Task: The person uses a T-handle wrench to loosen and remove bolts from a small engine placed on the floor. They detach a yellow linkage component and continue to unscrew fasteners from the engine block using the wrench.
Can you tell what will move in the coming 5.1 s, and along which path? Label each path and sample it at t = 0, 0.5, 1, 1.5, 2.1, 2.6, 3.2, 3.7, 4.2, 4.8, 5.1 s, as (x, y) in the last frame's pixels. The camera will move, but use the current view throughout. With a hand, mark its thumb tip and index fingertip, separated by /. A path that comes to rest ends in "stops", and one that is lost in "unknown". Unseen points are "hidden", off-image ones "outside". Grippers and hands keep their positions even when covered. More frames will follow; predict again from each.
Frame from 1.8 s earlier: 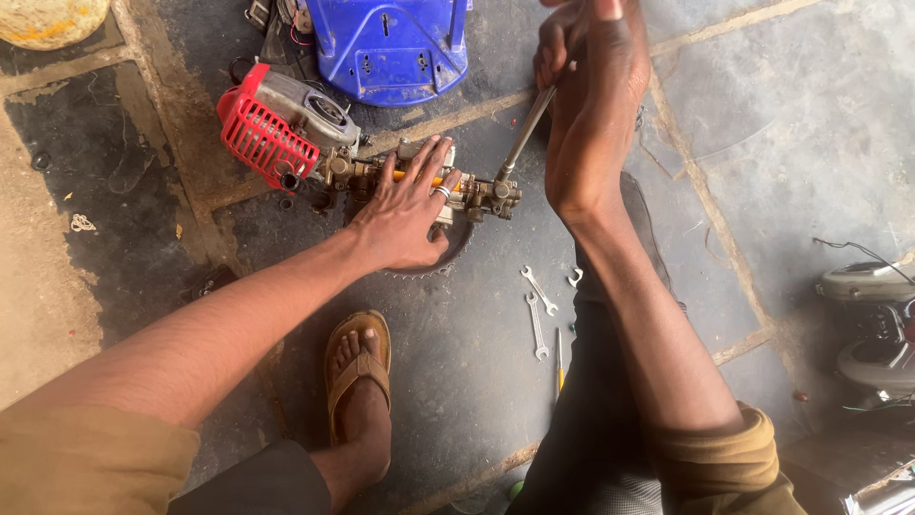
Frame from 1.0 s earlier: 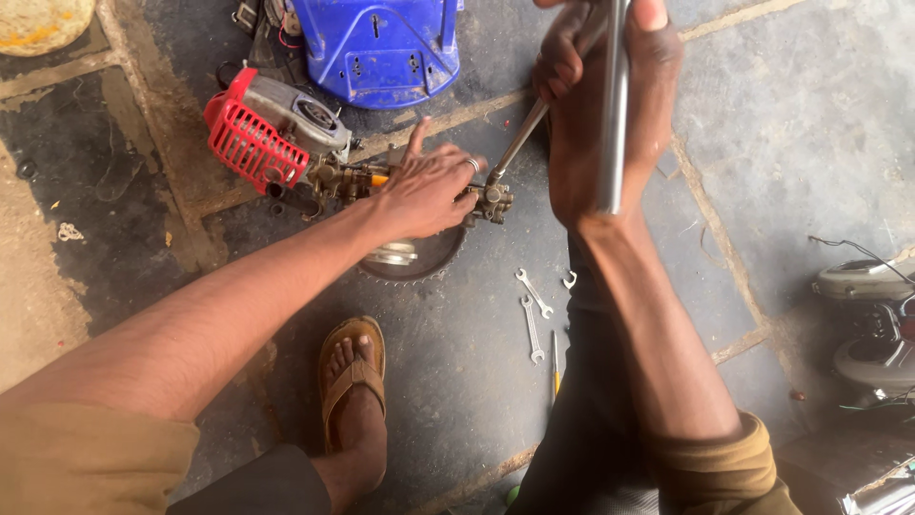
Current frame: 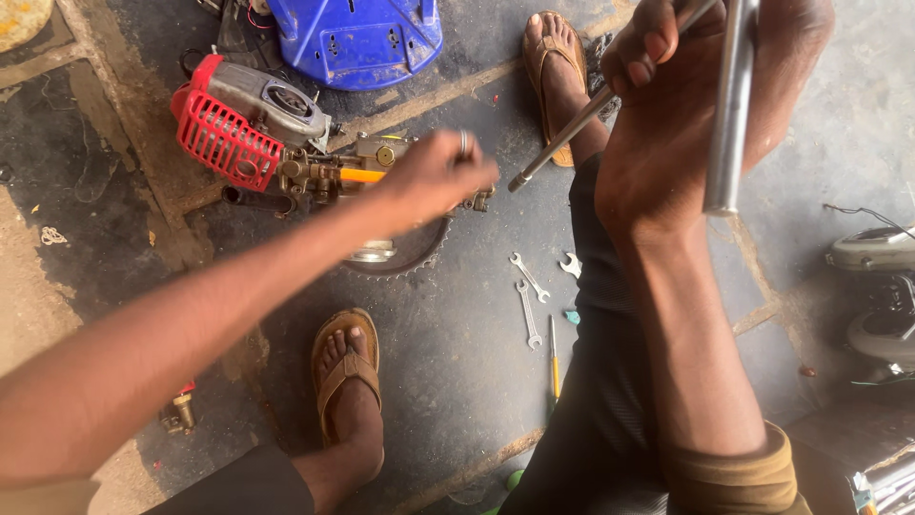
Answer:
steel T-handle socket wrench: (643, 60) (607, 73) (625, 95) (423, 46) (356, 71) (368, 67) (322, 64) (386, 64) (407, 58) (331, 125) (291, 104)
metal pump assembly with yellow tube: (375, 186) (375, 186) (375, 186) (375, 186) (375, 186) (375, 186) (375, 186) (375, 186) (375, 186) (375, 186) (407, 201)
small steel bolt: (489, 186) (468, 209) (435, 260) (420, 288) hidden hidden hidden (244, 303) hidden hidden hidden
left hand: (485, 177)/(473, 183) (471, 213)/(457, 222) (443, 238)/(439, 251) (425, 296)/(408, 314) (396, 346)/(384, 357) (341, 359)/(335, 366) (288, 340)/(289, 327) (240, 313)/(240, 302) (268, 281)/(266, 280) (461, 244)/(409, 222) (471, 242)/(437, 228)
right hand: (812, 38)/(689, 31) (736, 43)/(624, 63) (775, 22)/(655, 57) outside/(467, 24) outside/(430, 41) (467, 24)/(437, 58) outside/(409, 55) outside/(414, 34) (498, 32)/(494, 75) (531, 119)/(538, 149) (391, 173)/(427, 194)

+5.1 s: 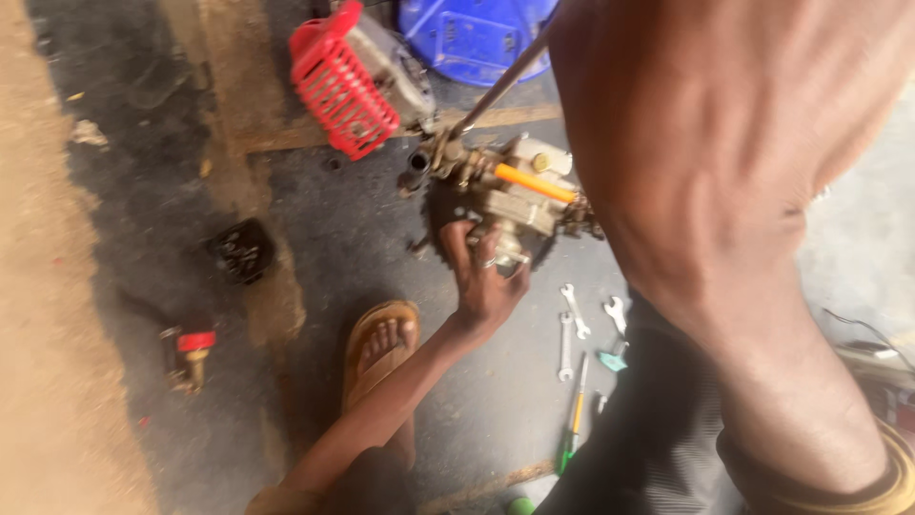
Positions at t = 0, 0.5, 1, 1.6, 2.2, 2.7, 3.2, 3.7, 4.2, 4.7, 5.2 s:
steel T-handle socket wrench: (518, 66) (662, 229) (590, 279) (573, 255) (545, 139) (539, 86) (564, 165) (568, 122) (608, 120) (605, 84) (643, 81)
metal pump assembly with yellow tube: (523, 197) (759, 161) hidden (571, 217) (523, 213) (485, 210) (520, 217) (502, 220) stops
left hand: (523, 252)/(502, 229) (570, 240)/(528, 187) (709, 279)/(647, 155) (533, 261)/(548, 191) (522, 236)/(549, 182) (538, 229)/(563, 176) (536, 229)/(557, 178) (524, 218)/(547, 172) (475, 171)/(523, 148) (538, 256)/(567, 182) (541, 260)/(565, 177)
right hand: (614, 172)/(620, 203) (538, 160)/(555, 197) (500, 158)/(505, 194) (512, 117)/(493, 143) (575, 85)/(545, 91) (591, 77)/(533, 68) (548, 240)/(501, 80) (635, 110)/(547, 99) (559, 146)/(578, 49) (681, 15)/(540, 97) (642, 143)/(543, 35)

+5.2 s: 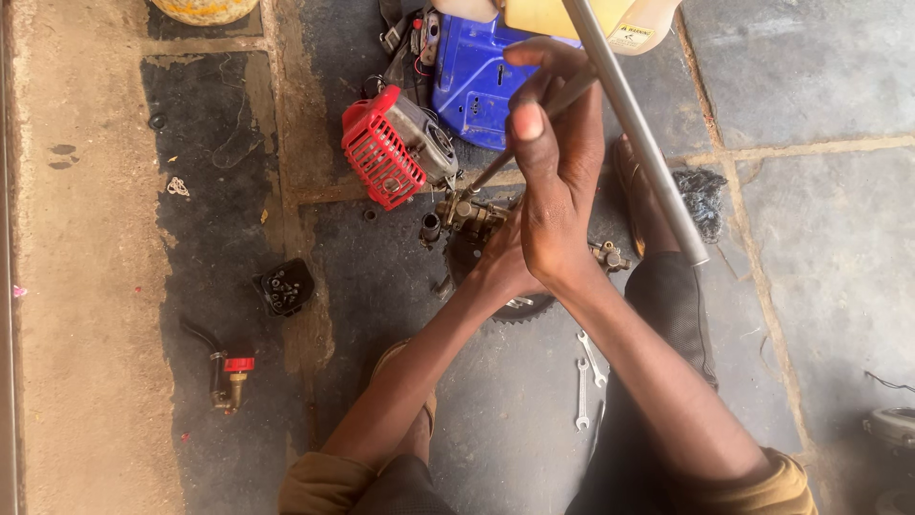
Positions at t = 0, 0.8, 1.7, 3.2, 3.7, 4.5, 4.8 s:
steel T-handle socket wrench: (565, 97) (557, 106) (564, 177) (573, 142) (590, 156) (566, 149) (566, 151)
metal pump assembly with yellow tube: (512, 240) (513, 236) (510, 230) (464, 202) (474, 211) (450, 226) (482, 219)
left hand: (551, 287)/(570, 212) (545, 282)/(567, 222) (555, 269)/(566, 225) (599, 203)/(581, 225) (560, 223)/(546, 225) (561, 238)/(552, 218) (563, 239)/(557, 212)
right hand: (552, 125)/(509, 77) (683, 61)/(544, 109) (631, 152)/(527, 198) (580, 111)/(598, 41) (588, 113)/(588, 57) (557, 107)/(569, 104) (572, 114)/(576, 117)

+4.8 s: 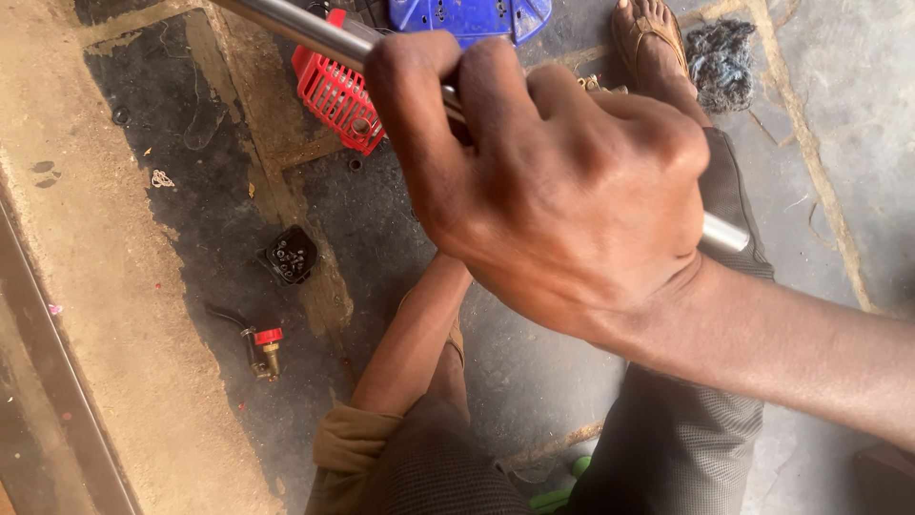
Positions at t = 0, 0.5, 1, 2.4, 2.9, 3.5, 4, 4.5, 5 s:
steel T-handle socket wrench: (460, 109) (503, 195) (429, 244) (463, 131) (437, 91) (472, 93) (416, 112) (481, 126) (487, 132)
metal pump assembly with yellow tube: (453, 169) (510, 143) (535, 142) (520, 163) (517, 164) (491, 163) (488, 162) (484, 159) (476, 157)
left hand: (547, 173)/(534, 144) (551, 176)/(539, 130) (553, 183)/(541, 120) (540, 202)/(541, 132) (537, 201)/(539, 132) (533, 163)/(517, 120) (527, 149)/(515, 127) (530, 137)/(520, 130) (480, 241)/(475, 234)
right hand: (456, 55)/(458, 61) (353, 218)/(429, 210) (428, 252)/(428, 198) (419, 132)/(370, 96) (453, 105)/(421, 104) (472, 78)/(433, 53) (437, 156)/(357, 99) (486, 59)/(427, 113) (424, 169)/(430, 110)

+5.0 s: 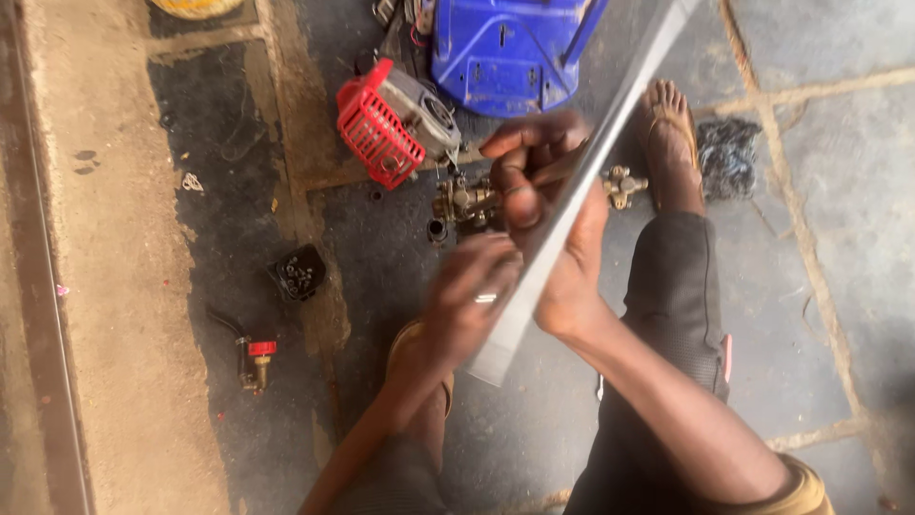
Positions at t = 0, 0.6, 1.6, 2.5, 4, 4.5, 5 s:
steel T-handle socket wrench: (572, 169) (712, 150) (713, 144) (686, 139) (671, 137) (651, 141) (637, 146)
left hand: (520, 270)/(518, 262) (465, 225)/(454, 213) (458, 221)/(450, 211) (461, 221)/(448, 212) (433, 176)/(430, 168) (446, 170)/(453, 148) (437, 173)/(433, 161)
right hand: (519, 192)/(516, 144) (776, 176)/(688, 168) (774, 172)/(659, 182) (783, 163)/(645, 185) (758, 135)/(626, 171) (740, 125)/(616, 165) (727, 131)/(604, 169)

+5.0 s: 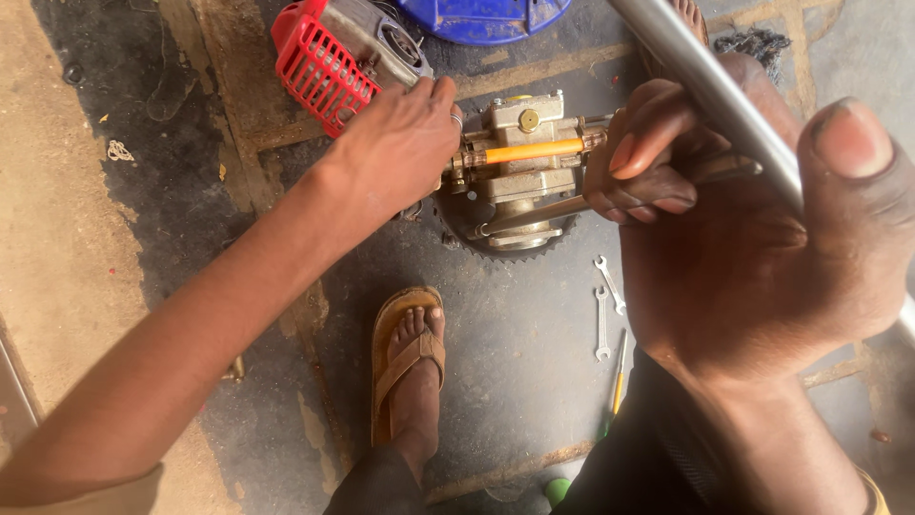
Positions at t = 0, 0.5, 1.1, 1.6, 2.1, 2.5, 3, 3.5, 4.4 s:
steel T-handle socket wrench: (701, 172) (710, 171) (695, 161) (721, 217) (710, 197) (752, 210) (888, 218) outside outside
left hand: (418, 136)/(412, 120) (441, 152)/(406, 139) (416, 138)/(415, 114) (435, 150)/(417, 140) (429, 149)/(419, 137) (432, 141)/(411, 142) (426, 144)/(437, 128) (440, 148)/(422, 130) (370, 108)/(355, 107)
right hand: (898, 194)/(638, 183) (897, 170)/(627, 176) (833, 168)/(629, 190) outside/(747, 243) outside/(774, 233) outside/(813, 232) outside/(886, 200) outside/(875, 184) outside/(858, 151)

